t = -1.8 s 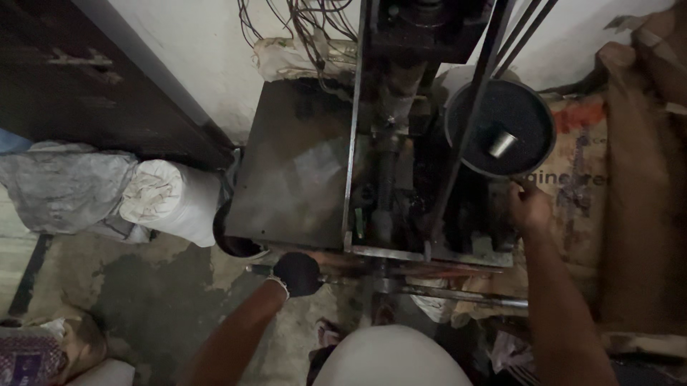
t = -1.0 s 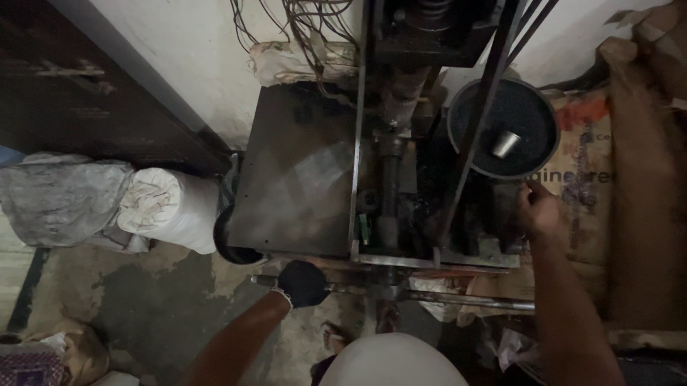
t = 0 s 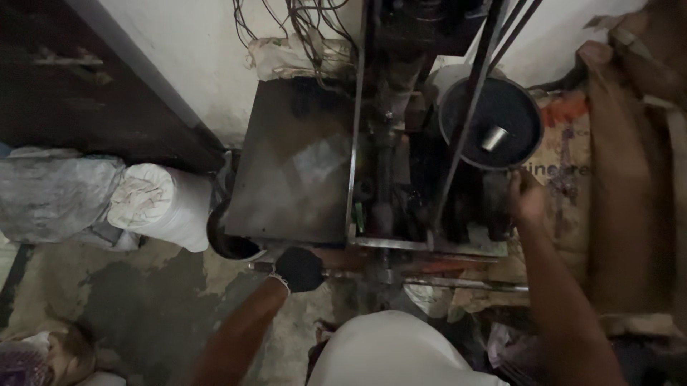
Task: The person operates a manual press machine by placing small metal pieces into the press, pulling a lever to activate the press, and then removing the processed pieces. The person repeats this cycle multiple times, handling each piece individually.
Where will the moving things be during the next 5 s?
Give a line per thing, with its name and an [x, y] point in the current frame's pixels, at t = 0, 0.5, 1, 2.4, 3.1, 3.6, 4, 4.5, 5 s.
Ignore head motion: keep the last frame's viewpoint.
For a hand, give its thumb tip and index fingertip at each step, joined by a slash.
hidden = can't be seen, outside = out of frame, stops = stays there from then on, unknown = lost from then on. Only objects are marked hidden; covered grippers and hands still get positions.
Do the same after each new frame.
long steel crossbar handle: [384, 277] [387, 286] [385, 269] [396, 287] [393, 297] [393, 285] [401, 290] [418, 295] [410, 292]
small black switch lever: [522, 178] [528, 178] [519, 231] hidden hidden hidden [513, 220] stops
left hand: [322, 277]/[310, 275] [321, 276]/[313, 276] [322, 273]/[313, 270] [295, 270]/[286, 265] [296, 272]/[282, 269] [287, 272]/[279, 267] [283, 278]/[273, 274] [322, 282]/[317, 277] [281, 229]/[287, 225]
right hand: [516, 174]/[515, 170] [526, 159]/[528, 155] [510, 230]/[512, 220] [502, 182]/[504, 176] [483, 109]/[473, 102] [558, 164]/[549, 156] [560, 271]/[539, 264] [544, 268]/[542, 260] [312, 286]/[321, 274]

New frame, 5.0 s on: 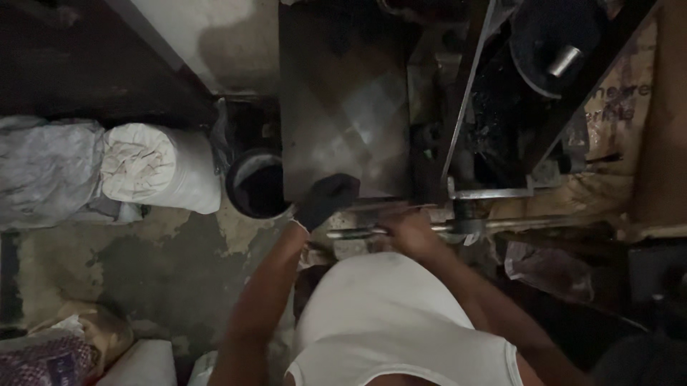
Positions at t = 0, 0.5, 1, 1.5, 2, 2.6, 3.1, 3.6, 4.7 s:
metal mold half with pins: hidden hidden hidden hidden hidden [346, 141] [336, 159] [356, 145] [354, 152]
metal mold half with holes: hidden hidden hidden hidden hidden [355, 148] [348, 157] [369, 144] [375, 147]
left hand: [354, 192]/[357, 186] [354, 195]/[357, 192] [351, 198]/[355, 194] [425, 94]/[419, 80] [420, 77]/[404, 67] [354, 165]/[335, 139] [357, 183]/[335, 136] [358, 129]/[353, 114] [366, 177]/[355, 134]
right hand: [389, 243]/[393, 229] [477, 200]/[481, 196] [653, 201]/[663, 192] [494, 53]/[495, 50] [488, 56]/[486, 58] [418, 249]/[441, 231] [431, 240]/[446, 249] [511, 219]/[525, 225] [418, 202]/[418, 191]

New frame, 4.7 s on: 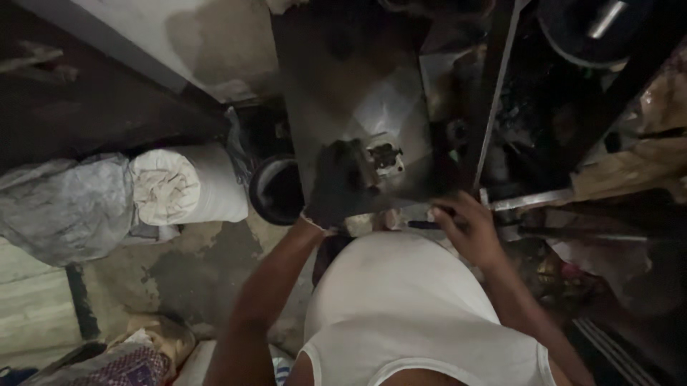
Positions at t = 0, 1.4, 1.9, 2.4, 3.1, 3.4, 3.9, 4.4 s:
metal mold half with pins: [364, 166] [343, 179] [341, 173] [355, 168] [375, 128] [412, 80] [436, 56] [444, 49]
metal mold half with holes: [385, 159] [371, 161] [369, 174] [375, 175] [385, 134] [423, 86] [451, 55] [448, 57]
left hand: [379, 190]/[363, 148] [360, 202]/[343, 166] [356, 195]/[340, 151] [371, 202]/[358, 162] [393, 145]/[374, 127] [428, 100]/[409, 97] [430, 68]/[420, 49] [432, 66]/[422, 46]
right hand: [435, 213]/[434, 201] [395, 173]/[374, 142] [376, 201]/[358, 155] [396, 174]/[402, 148] [505, 175]/[517, 153] [508, 165]/[519, 150] [507, 166]/[513, 156] [511, 160]/[518, 160]

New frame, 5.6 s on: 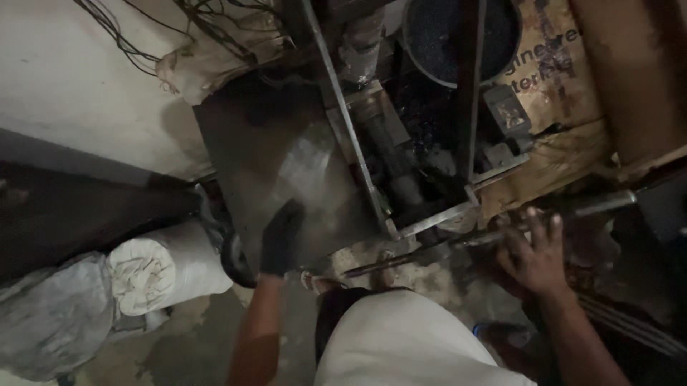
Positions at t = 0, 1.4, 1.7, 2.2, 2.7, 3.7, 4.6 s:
long steel crossbar handle: [440, 250] [433, 257] [439, 240] [437, 242] [417, 238] [423, 245] [425, 243]
small black switch lever: [547, 131] [547, 131] [547, 131] [547, 131] [547, 131] [512, 102] [512, 94]
left hand: [297, 218]/[297, 207] [368, 291]/[359, 285] [348, 287]/[341, 285] [342, 292]/[332, 292] [350, 274]/[345, 278] [371, 276]/[361, 271] [371, 277]/[360, 272]
right hand: [501, 250]/[504, 226] [642, 216]/[628, 209] [596, 189]/[577, 185] [569, 172]/[550, 171] [566, 132]/[565, 125] [501, 99]/[498, 89] [506, 94]/[505, 87]

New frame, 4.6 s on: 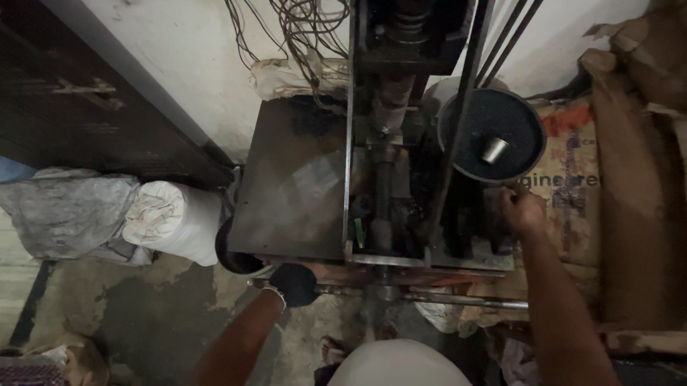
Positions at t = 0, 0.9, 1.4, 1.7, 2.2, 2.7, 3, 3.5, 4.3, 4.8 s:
long steel crossbar handle: [383, 293] [381, 294] [384, 294] [388, 295] [388, 290] [391, 302] [386, 295] [394, 282] [390, 287] [392, 301]
small black switch lever: [512, 193] [513, 193] [515, 195] [518, 196] [522, 198] [524, 201] [527, 202] [530, 240] [526, 249] [534, 235]
left hand: [316, 292]/[311, 284] [314, 289]/[301, 289] [311, 290]/[299, 290] [313, 292]/[301, 290] [314, 292]/[303, 289] [310, 295]/[301, 296] [314, 287]/[310, 285] [314, 286]/[307, 279] [287, 281]/[281, 274] [287, 283]/[279, 279]
right hand: [506, 190]/[509, 184] [504, 189]/[510, 180] [507, 191]/[510, 180] [509, 190]/[511, 181] [514, 188]/[519, 184] [524, 189]/[524, 183] [524, 182]/[526, 178] [524, 240]/[519, 228] [532, 247]/[533, 242] [446, 150]/[451, 146]

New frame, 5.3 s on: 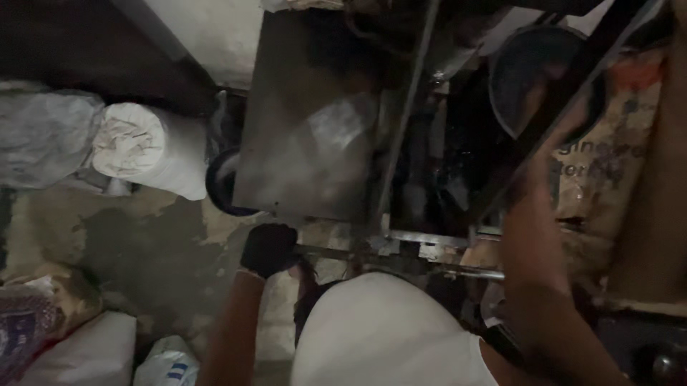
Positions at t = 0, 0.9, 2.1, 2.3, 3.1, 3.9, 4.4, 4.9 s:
long steel crossbar handle: [406, 263] [418, 269] [426, 267] [413, 265] [407, 275] stops
metal mold half with pins: hidden hidden hidden hidden hidden [314, 131] [294, 161] hidden
metal mold half with holes: hidden hidden hidden hidden hidden [320, 140] [305, 159] [325, 172]
left hand: [295, 255]/[287, 246] [295, 252]/[285, 253] [292, 209]/[297, 206] [295, 211]/[299, 209] [399, 106]/[396, 91] [315, 155]/[299, 122] [312, 175]/[299, 153] [325, 185]/[331, 131]
right hand: [535, 91]/[533, 78] [586, 278]/[579, 273] [492, 269]/[480, 253] [577, 301]/[555, 266] [451, 93]/[454, 97] [417, 198]/[425, 188] stops

